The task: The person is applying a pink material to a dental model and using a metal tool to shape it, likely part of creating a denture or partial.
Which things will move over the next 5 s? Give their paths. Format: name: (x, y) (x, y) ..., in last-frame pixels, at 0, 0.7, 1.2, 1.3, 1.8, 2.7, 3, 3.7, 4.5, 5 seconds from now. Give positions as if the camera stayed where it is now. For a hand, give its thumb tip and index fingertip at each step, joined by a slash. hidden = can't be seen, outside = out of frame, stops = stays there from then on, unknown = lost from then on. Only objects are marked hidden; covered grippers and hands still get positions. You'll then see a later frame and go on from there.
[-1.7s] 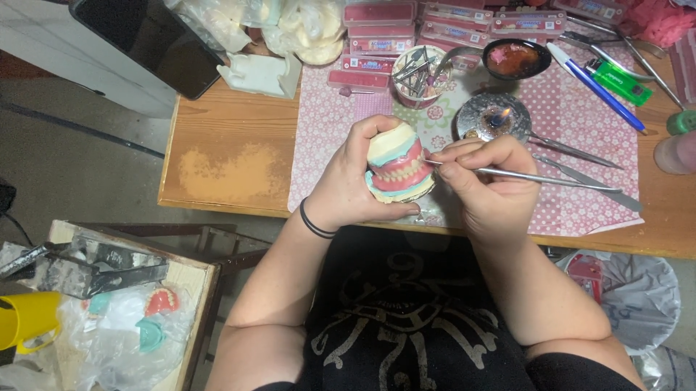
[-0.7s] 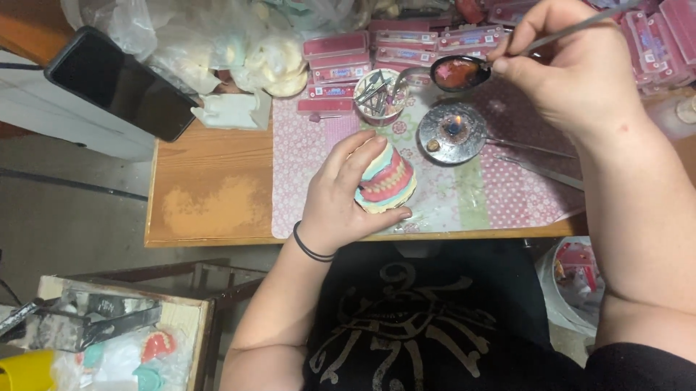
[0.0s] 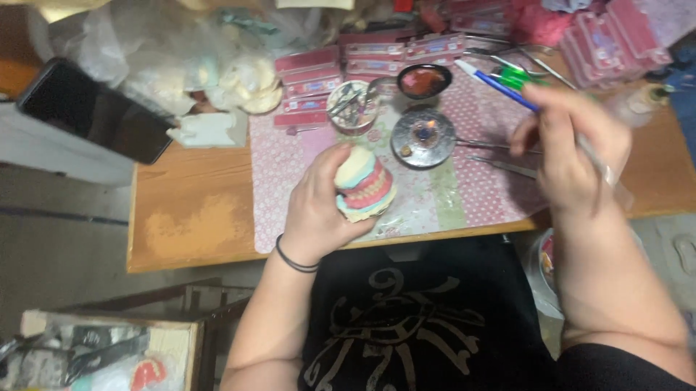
dental model with pink wax dentures: (364, 186) (358, 196) (348, 202) (348, 203) (345, 204) (344, 191) (349, 189) (359, 188) (380, 191) (376, 190)
metal wax carving tool: (589, 155) (603, 170) (452, 201) (454, 200) (448, 209) (451, 197) (451, 197) (458, 200) (636, 152) (560, 166)
plastic alcohol torch bottle with pink liquid: (633, 105) (595, 135) (413, 203) (415, 203) (408, 210) (408, 201) (411, 196) (414, 205) (630, 121) (589, 124)
left hand: (383, 212)/(347, 151) (362, 236)/(349, 154) (349, 246)/(349, 155) (347, 247)/(350, 155) (341, 247)/(350, 158) (364, 227)/(329, 147) (368, 223)/(333, 152) (382, 217)/(333, 158) (399, 231)/(366, 159) (400, 225)/(362, 162)
right hand: (552, 107)/(529, 91) (556, 142)/(579, 124) (399, 231)/(423, 181) (399, 229)/(425, 180) (399, 234)/(420, 188) (402, 232)/(421, 177) (403, 220)/(425, 176) (406, 222)/(429, 181) (586, 135)/(634, 111) (656, 185)/(632, 145)

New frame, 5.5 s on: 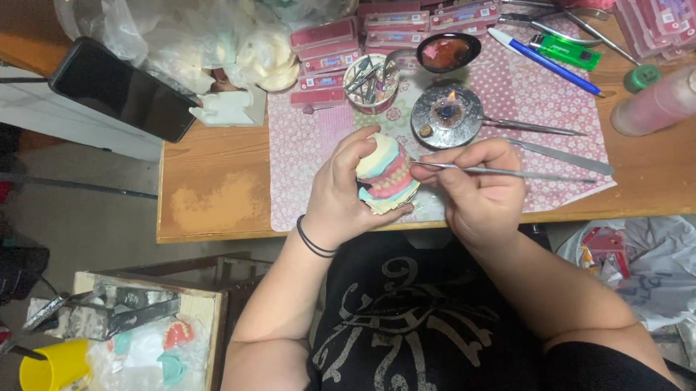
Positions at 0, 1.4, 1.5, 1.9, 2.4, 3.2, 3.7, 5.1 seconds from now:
metal wax carving tool: (506, 173) (513, 166) (515, 164) (505, 193) (509, 189) (511, 156) (511, 161) (505, 138)
right hand: (449, 170)/(464, 163) (433, 172)/(454, 171) (436, 171)/(457, 170) (428, 175)/(447, 184) (431, 172)/(450, 179) (436, 163)/(458, 161) (431, 167)/(455, 165) (437, 154)/(458, 147)

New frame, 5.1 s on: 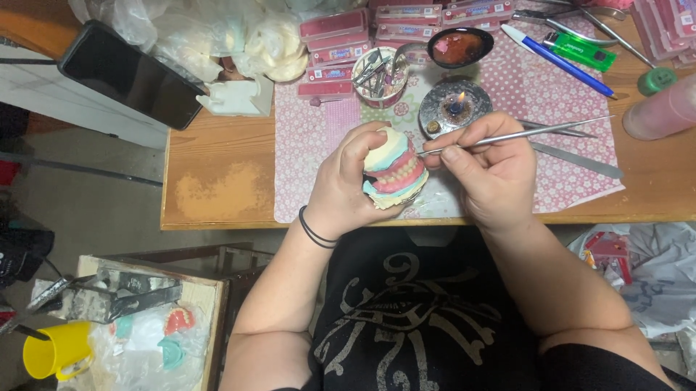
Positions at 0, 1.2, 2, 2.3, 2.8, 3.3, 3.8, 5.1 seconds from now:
metal wax carving tool: (514, 136) (513, 131) (594, 108) (584, 3) outside (525, 162) (515, 171) (510, 189)
left hand: (410, 194)/(382, 138) (410, 196)/(382, 139) (413, 200)/(384, 138) (422, 196)/(393, 126) (426, 197)/(394, 123) (425, 190)/(389, 124) stops
right hand: (445, 150)/(466, 143) (446, 149)/(465, 140) (507, 107)/(542, 104) (521, 37)/(525, 25) (511, 23)/(517, 22) (457, 156)/(475, 154) (449, 161)/(469, 160) (444, 167)/(461, 172)

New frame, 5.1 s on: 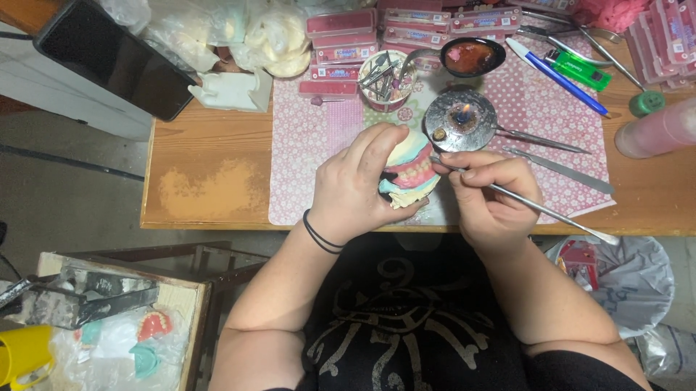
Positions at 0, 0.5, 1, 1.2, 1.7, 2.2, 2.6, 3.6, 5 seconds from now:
metal wax carving tool: (522, 200) (535, 186) (532, 168) (537, 170) (529, 190) (524, 193) (533, 182) (529, 195) (521, 195)
right hand: (455, 174)/(473, 181) (461, 168)/(479, 173) (460, 162)/(481, 163) (464, 167)/(485, 167) (453, 168)/(474, 172) (450, 172)/(469, 176) (459, 166)/(477, 170) (458, 167)/(474, 174) (448, 171)/(468, 175)

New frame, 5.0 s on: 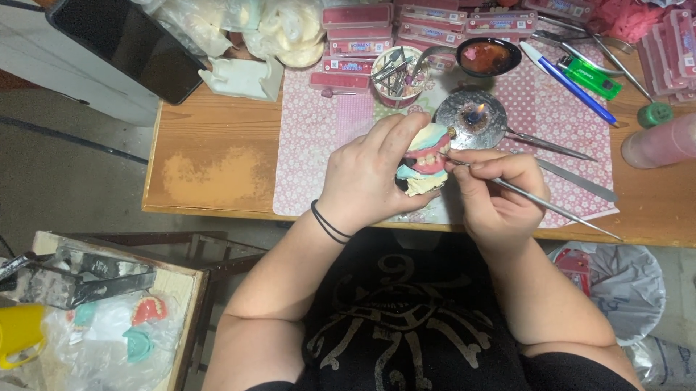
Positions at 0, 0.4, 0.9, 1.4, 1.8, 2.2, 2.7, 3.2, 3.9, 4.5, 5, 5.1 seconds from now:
dental model with pink wax dentures: (425, 157) (425, 158) (426, 158) (427, 158) (427, 158) (426, 159) (426, 159) (426, 159) (424, 162) (386, 146) (392, 150) (392, 151)
metal wax carving tool: (531, 197) (532, 196) (538, 194) (531, 203) (544, 178) (538, 191) (527, 206) (541, 187) (555, 175) (541, 181) (527, 191) (513, 193)
left hand: (434, 193)/(424, 118) (434, 193)/(425, 118) (435, 192)/(424, 118) (435, 194)/(425, 117) (433, 195)/(425, 117) (433, 195)/(425, 118) (433, 194)/(424, 117) (433, 194)/(425, 118) (435, 191)/(421, 122) (411, 180)/(367, 113) (415, 182)/(373, 116) (415, 183)/(374, 116)
right hand: (459, 169)/(479, 174) (460, 170)/(476, 175) (462, 170)/(480, 175) (463, 167)/(476, 178) (470, 159)/(489, 164) (465, 164)/(483, 171) (457, 168)/(474, 178) (466, 163)/(485, 168) (477, 165)/(498, 169) (475, 176)/(491, 179) (460, 187)/(474, 189) (456, 190)/(467, 193)

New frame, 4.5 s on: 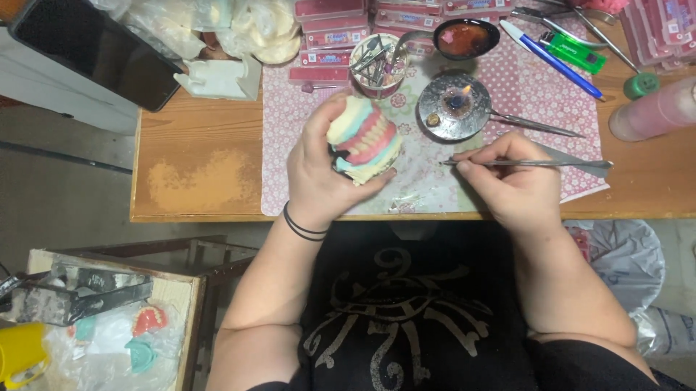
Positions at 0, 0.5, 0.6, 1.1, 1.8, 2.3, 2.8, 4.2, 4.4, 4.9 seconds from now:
dental model with pink wax dentures: (365, 139) (372, 143) (372, 144) (380, 147) (397, 152) (396, 150) (392, 163) (393, 191) stops
metal wax carving tool: (525, 163) (511, 175) (498, 177) (599, 159) outside (647, 194) (663, 152) (504, 210) stops
plastic alcohol torch bottle with pink liquid: (656, 113) (656, 113) (656, 113) (656, 113) (656, 113) (656, 113) (676, 110) (472, 196) stops
left hand: (394, 172)/(343, 107) (399, 173)/(348, 110) (399, 174)/(349, 110) (406, 181)/(357, 117) (422, 186)/(386, 114) (410, 181)/(377, 110) (401, 205)/(387, 120) (389, 233)/(405, 141) (386, 236)/(407, 142) (376, 230)/(407, 144)
right hand: (460, 163)/(476, 165) (445, 176)/(459, 177) (441, 178)/(453, 181) (528, 146)/(556, 150) (517, 16)/(523, 24) (592, 120)/(600, 114) (636, 120)/outside (452, 215)/(485, 166) stops

